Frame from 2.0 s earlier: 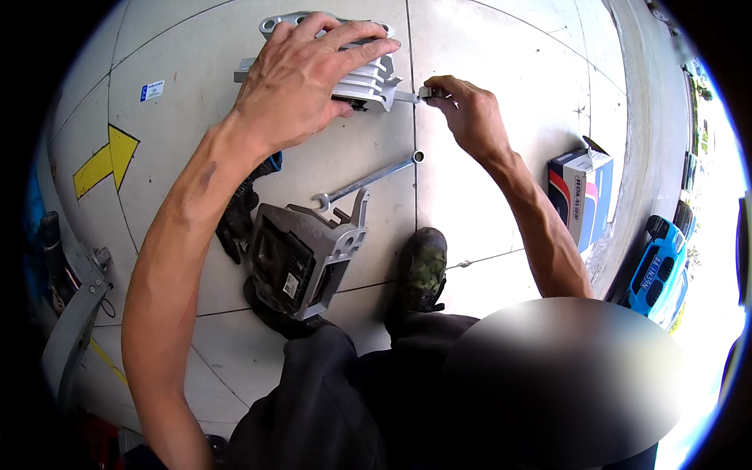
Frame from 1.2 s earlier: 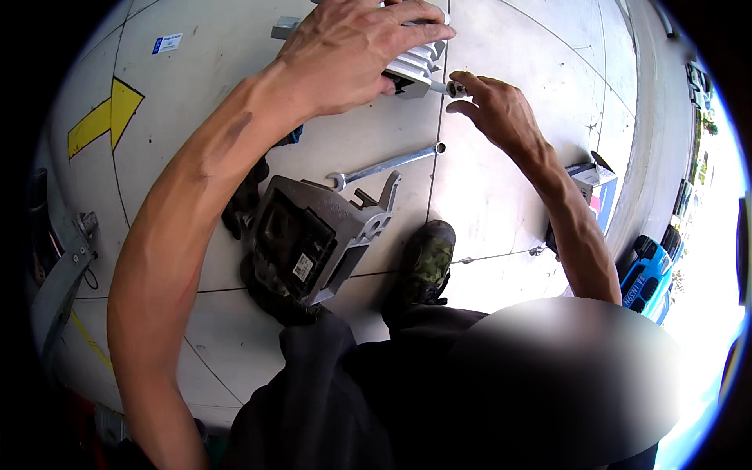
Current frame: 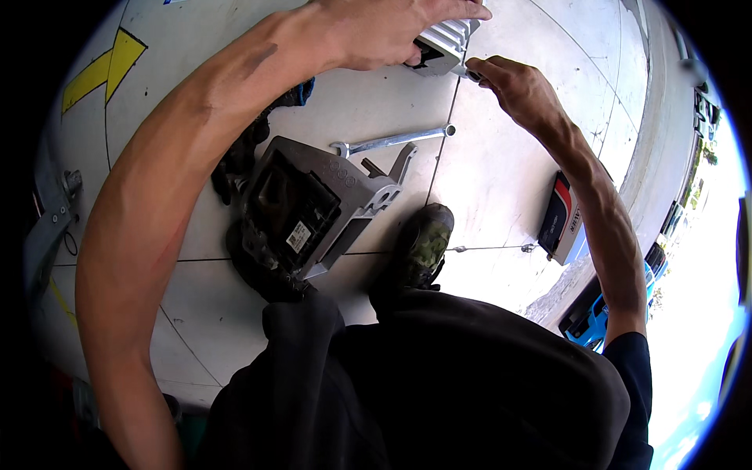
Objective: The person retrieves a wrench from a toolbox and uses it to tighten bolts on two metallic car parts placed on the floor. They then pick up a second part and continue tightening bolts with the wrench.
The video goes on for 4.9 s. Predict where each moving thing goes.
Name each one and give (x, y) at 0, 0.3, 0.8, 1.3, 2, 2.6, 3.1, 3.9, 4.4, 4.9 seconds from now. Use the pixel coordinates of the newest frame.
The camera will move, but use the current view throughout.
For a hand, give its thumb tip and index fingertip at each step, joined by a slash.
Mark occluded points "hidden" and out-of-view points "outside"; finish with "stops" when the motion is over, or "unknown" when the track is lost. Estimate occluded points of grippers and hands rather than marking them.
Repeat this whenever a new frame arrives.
shiny silver finned engine mount: (432, 41) (433, 42) (433, 42) (433, 44) (340, 38) (300, 41) (288, 47) (287, 42) (286, 48) (288, 49)
silver combination wrench: (394, 140) (394, 140) (394, 140) (394, 140) (401, 141) (439, 159) (499, 64) (524, 87) (469, 52) (476, 53)
left hand: (410, 41)/(475, 10) (403, 36)/(468, 10) (413, 41)/(477, 11) (403, 56)/(470, 13) (341, 26)/outside (379, 112)/(393, 18) (378, 82)/(394, 27) stops
right hand: (487, 74)/(468, 62) (481, 75)/(478, 70) (476, 86)/(475, 62) (472, 87)/(469, 59) (426, 131)/(433, 106) (453, 169)/(456, 166) (499, 55)/(473, 53) (520, 75)/(486, 78) (455, 38)/(436, 46) (458, 38)/(434, 47)

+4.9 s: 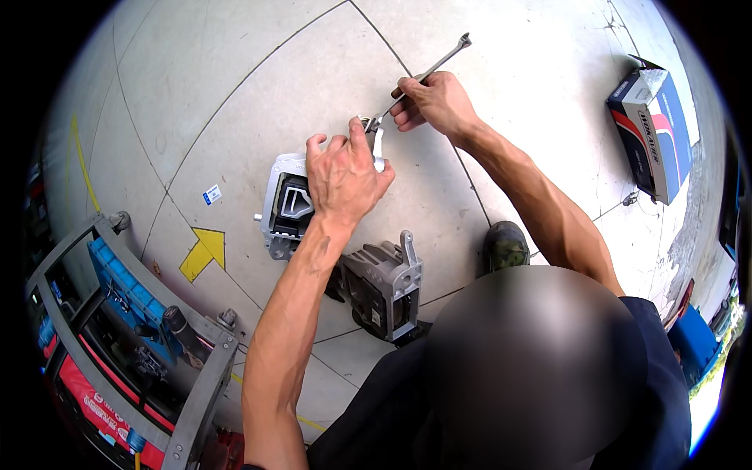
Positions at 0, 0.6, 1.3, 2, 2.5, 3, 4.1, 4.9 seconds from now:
shiny silver finned engine mount: (303, 197) (304, 198) (304, 198) (304, 199) (301, 200) (309, 190) (279, 204) (288, 235)
silver combination wrench: (423, 78) (400, 175) (415, 84) (408, 83) (384, 170) (461, 88) (400, 81) (381, 178)
left hand: (380, 162)/(356, 120) (383, 162)/(358, 122) (382, 162)/(359, 126) (382, 163)/(359, 127) (374, 159)/(359, 128) (370, 209)/(341, 149) (362, 189)/(342, 136) (284, 211)/(299, 158)
right hand: (400, 78)/(396, 98) (381, 163)/(378, 147) (410, 77)/(395, 96) (394, 85)/(387, 106) (376, 161)/(367, 145) (431, 85)/(423, 105) (376, 83)/(373, 106) (431, 172)/(378, 135)

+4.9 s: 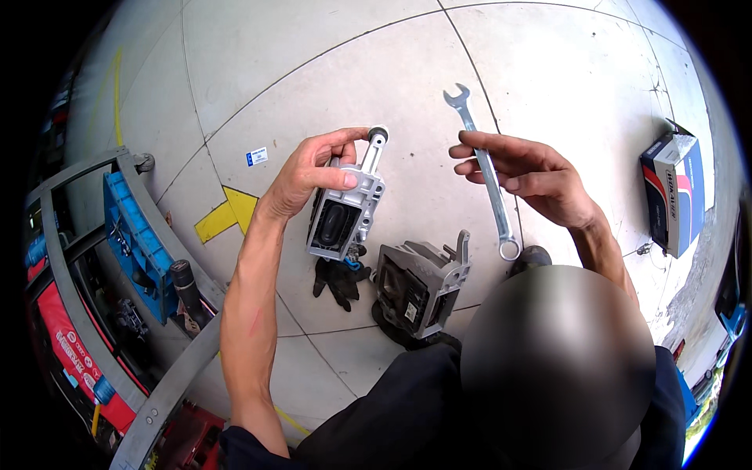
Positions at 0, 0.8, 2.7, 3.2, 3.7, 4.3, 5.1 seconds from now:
shiny silver finned engine mount: (344, 208) (350, 201) (361, 222) (374, 220) (370, 220) (365, 220) (363, 220)
silver combination wrench: (486, 167) (443, 231) (478, 229) (485, 268) (470, 285) (459, 271) (468, 345)
left hand: (354, 181)/(369, 139) (403, 278)/(376, 218) (442, 300)/(411, 229) (436, 313)/(427, 255) (430, 320)/(426, 262) (433, 314)/(427, 249) (427, 302)/(424, 250)
right hand: (508, 178)/(467, 134) (454, 242)/(434, 227) (496, 235)/(473, 218) (497, 268)/(480, 252) (483, 283)/(464, 270) (477, 278)/(453, 258) (503, 377)/(508, 358)

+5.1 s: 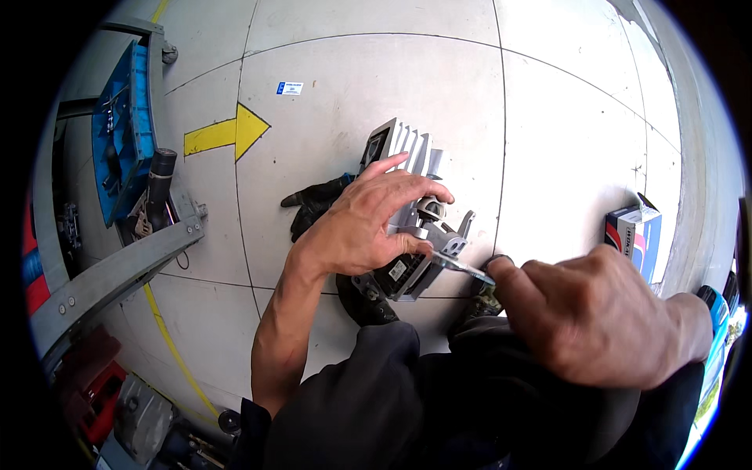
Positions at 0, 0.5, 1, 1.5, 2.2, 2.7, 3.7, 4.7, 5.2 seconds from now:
shiny silver finned engine mount: (399, 162) (402, 160) (397, 159) (398, 165) (407, 146) (400, 140) (402, 135) (393, 137) (406, 144)
silver combination wrench: (484, 277) (454, 238) (462, 240) (436, 244) (444, 230) (431, 220) (523, 212) (461, 211) (542, 283)
left hand: (428, 255)/(443, 203) (432, 259)/(446, 199) (434, 257)/(447, 197) (431, 257)/(441, 211) (426, 246)/(419, 175) (440, 240)/(424, 178) (441, 226)/(427, 162) (455, 238)/(430, 176) (480, 237)/(458, 182)
right hand: (514, 308)/(517, 292) (466, 247)/(454, 226) (480, 260)/(469, 229) (488, 272)/(479, 260) (454, 244)/(450, 215) (436, 232)/(435, 206) (530, 216)/(529, 194) (464, 216)/(459, 192) (497, 237)/(502, 205)

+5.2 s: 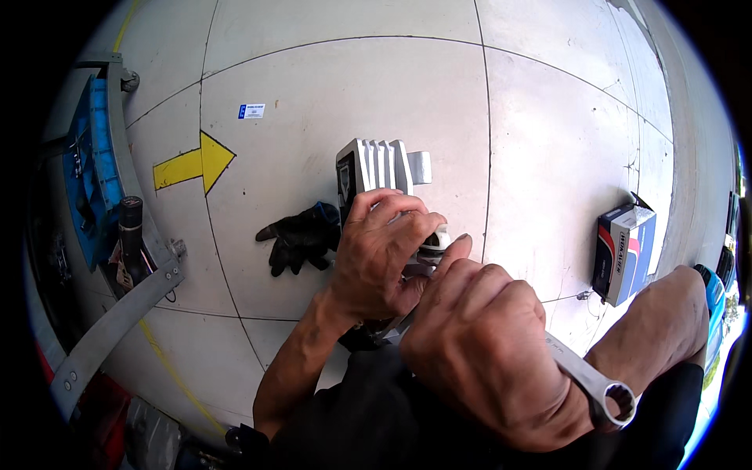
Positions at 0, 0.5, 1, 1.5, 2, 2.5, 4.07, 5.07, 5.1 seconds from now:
shiny silver finned engine mount: (378, 179) (381, 184) (377, 182) (371, 199) (354, 158) (346, 158) (348, 152) stops
silver combination wrench: (529, 341) (490, 265) (452, 260) (535, 301) (446, 231) (423, 225) (422, 211) (434, 201) (433, 198)
left hand: (464, 281)/(440, 219) (462, 296)/(446, 225) (460, 296)/(440, 225) (453, 284)/(449, 241) (420, 260)/(398, 195) (418, 263)/(391, 188) (434, 248)/(401, 174) stops
right hand: (482, 290)/(489, 255) (497, 269)/(491, 256) (450, 257)/(441, 240) (492, 282)/(476, 269) (444, 242)/(441, 224) (423, 236)/(416, 218) (424, 221)/(428, 216) (429, 208)/(432, 204) (430, 206)/(433, 202)

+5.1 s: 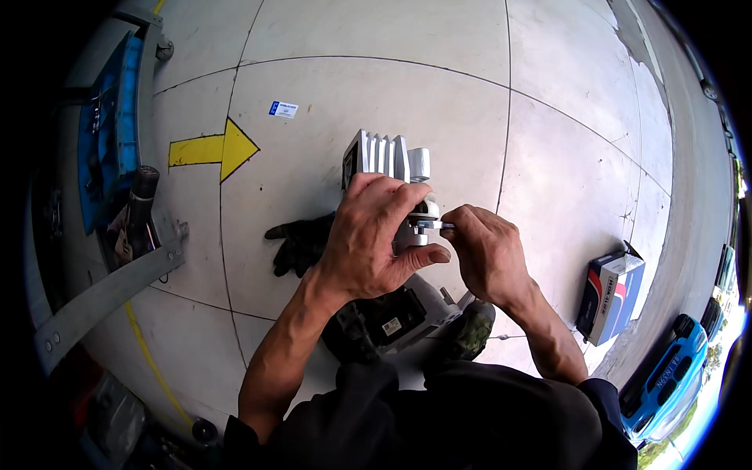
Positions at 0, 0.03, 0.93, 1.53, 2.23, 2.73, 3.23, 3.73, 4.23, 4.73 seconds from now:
shiny silver finned engine mount: (382, 164) (381, 162) (378, 157) (379, 162) (391, 167) (389, 164) (398, 167) (406, 159) (408, 171) (396, 167)
silver combination wrench: (451, 226) (451, 223) (487, 225) (444, 219) (469, 237) (452, 224) (510, 237) (455, 225) (513, 255) (490, 238)
left hand: (450, 267)/(426, 191) (451, 267)/(427, 192) (454, 250)/(428, 181) (453, 250)/(426, 183) (465, 272)/(444, 198) (469, 261)/(443, 194) (474, 267)/(454, 201) (469, 268)/(453, 195) (472, 278)/(469, 222) (441, 237)/(452, 211)
right hand: (445, 232)/(449, 228) (447, 230)/(450, 226) (483, 237)/(496, 239) (451, 228)/(461, 227) (461, 247)/(474, 245) (451, 247)/(453, 238) (510, 243)/(526, 246) (439, 232)/(437, 221) (492, 260)/(503, 255) (495, 249)/(502, 248)

